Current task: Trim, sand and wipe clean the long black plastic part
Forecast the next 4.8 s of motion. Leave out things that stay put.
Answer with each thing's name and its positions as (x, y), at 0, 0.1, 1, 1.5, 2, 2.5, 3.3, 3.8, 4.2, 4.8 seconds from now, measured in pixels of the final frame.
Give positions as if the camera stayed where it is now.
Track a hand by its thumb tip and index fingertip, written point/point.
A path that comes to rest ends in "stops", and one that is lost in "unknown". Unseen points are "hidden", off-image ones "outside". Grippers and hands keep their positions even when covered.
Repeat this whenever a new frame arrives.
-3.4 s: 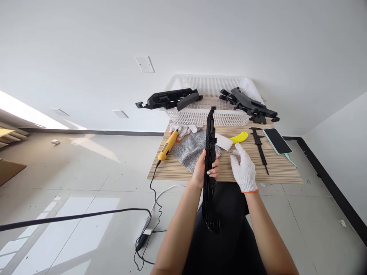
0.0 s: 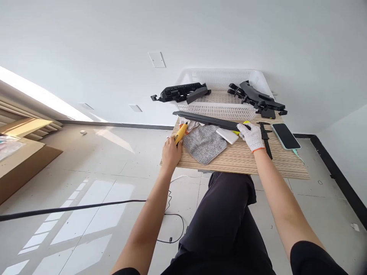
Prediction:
yellow rotary tool: (181, 134) (181, 134) (186, 132) (199, 137) (217, 139) (220, 140) (181, 128) (177, 128) (182, 131) (195, 136)
left hand: (181, 141)/(178, 137) (179, 143)/(176, 139) (186, 142)/(182, 137) (198, 147)/(195, 140) (214, 150)/(212, 142) (218, 151)/(215, 143) (183, 136)/(179, 132) (179, 136)/(175, 133) (183, 140)/(180, 134) (195, 146)/(191, 139)
right hand: (237, 123)/(239, 127) (238, 124)/(239, 127) (236, 125)/(238, 128) (239, 122)/(240, 129) (244, 121)/(244, 131) stops

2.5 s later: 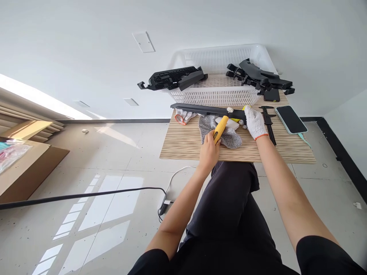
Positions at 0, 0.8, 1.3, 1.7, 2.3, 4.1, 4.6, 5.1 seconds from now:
long black plastic part: (212, 110) (212, 111) (212, 111) (212, 111) (212, 111) (212, 110) (213, 110) (225, 127)
yellow rotary tool: (220, 128) (178, 119) (173, 119) (179, 122) (193, 126) (176, 134) stops
grey cloth: (225, 134) (225, 134) (225, 134) (225, 134) (225, 134) (225, 134) (225, 134) (196, 130)
left hand: (218, 140)/(215, 132) (181, 127)/(177, 123) (177, 128)/(172, 125) (182, 131)/(177, 125) (194, 137)/(189, 129) unknown
right hand: (245, 105)/(246, 118) (245, 106)/(244, 117) (246, 106)/(244, 116) (245, 106)/(245, 117) (246, 106)/(246, 117) (248, 105)/(246, 113) (252, 106)/(251, 117) (270, 136)/(265, 143)

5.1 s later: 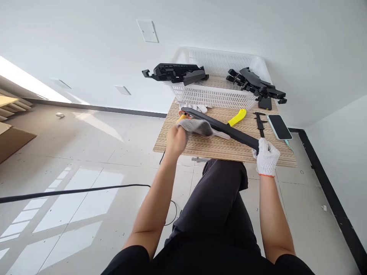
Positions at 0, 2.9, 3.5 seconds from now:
long black plastic part: (222, 128) (214, 158) (205, 164)
grey cloth: (195, 127) (188, 140) (196, 156)
left hand: (184, 124)/(189, 129) (178, 134)/(169, 146) (189, 147)/(180, 157)
right hand: (262, 139)/(256, 146) (275, 165)/(261, 166) (263, 171)/(254, 168)

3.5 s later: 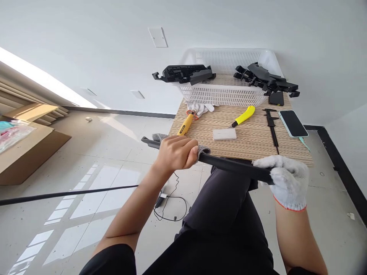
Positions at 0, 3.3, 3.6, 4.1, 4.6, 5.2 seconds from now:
long black plastic part: (211, 160) (220, 145) (229, 146) (241, 148) (239, 139) (235, 138)
grey cloth: (201, 151) (274, 126) (257, 134) (239, 141) (241, 136) (237, 133)
left hand: (195, 143)/(187, 153) (202, 168)/(195, 169) (208, 169)/(202, 170) (224, 162)/(220, 156) (218, 147)/(216, 141) (208, 142)/(209, 142)
right hand: (272, 167)/(262, 165) (270, 134)/(278, 120) (253, 142)/(259, 136) (257, 140)/(258, 131) (234, 152)/(240, 138) (224, 153)/(230, 139)

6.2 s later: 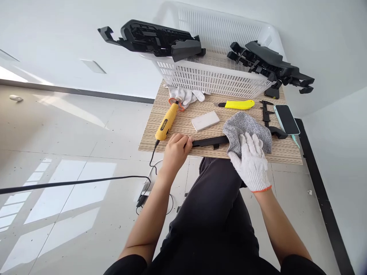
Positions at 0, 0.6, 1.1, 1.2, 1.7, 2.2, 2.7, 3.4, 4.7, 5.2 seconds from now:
long black plastic part: (226, 140) (233, 151) (232, 143) (230, 144) (230, 141) (229, 139) (237, 143) (220, 143) (224, 136) (220, 136)
grey cloth: (245, 130) (205, 133) (201, 132) (199, 135) (196, 134) (195, 137) (204, 137) (241, 133) (219, 129) (241, 125)
left hand: (190, 138)/(191, 147) (186, 139)/(183, 151) (183, 150)/(188, 147) (181, 153)/(185, 148) (180, 153)/(182, 157) (182, 155)/(183, 156) (181, 153)/(183, 154) (185, 149)/(187, 146) stops
right hand: (230, 152)/(241, 135) (190, 154)/(190, 138) (191, 147)/(189, 147) (188, 148)/(188, 148) (182, 147)/(191, 145) (182, 157)/(183, 149) (201, 160)/(198, 151) (240, 154)/(237, 147) (205, 152)/(213, 133) (226, 141)/(239, 127)

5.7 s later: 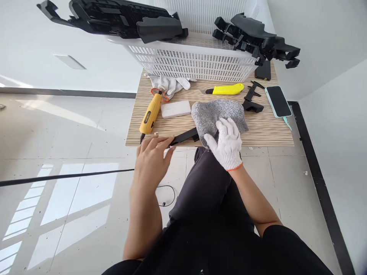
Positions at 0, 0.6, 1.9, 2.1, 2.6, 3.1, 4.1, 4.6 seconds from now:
long black plastic part: (198, 132) (200, 132) (204, 131) (200, 133) (207, 132) (206, 133) (203, 133) (203, 133)
grey cloth: (217, 117) (213, 114) (240, 101) (216, 113) (242, 104) (242, 107) (214, 122) (212, 124)
left hand: (177, 146)/(175, 136) (208, 128)/(204, 131) (210, 132)/(211, 123) (206, 134)/(209, 128) (213, 137)/(212, 127) (213, 137)/(214, 128) (204, 139)/(209, 143) (206, 139)/(209, 145)
right hand: (206, 134)/(217, 122) (204, 139)/(212, 121) (236, 110)/(242, 106) (215, 121)/(220, 117) (245, 114)/(248, 108) (238, 118)/(245, 111) (219, 142)/(218, 128) (218, 142)/(218, 129)

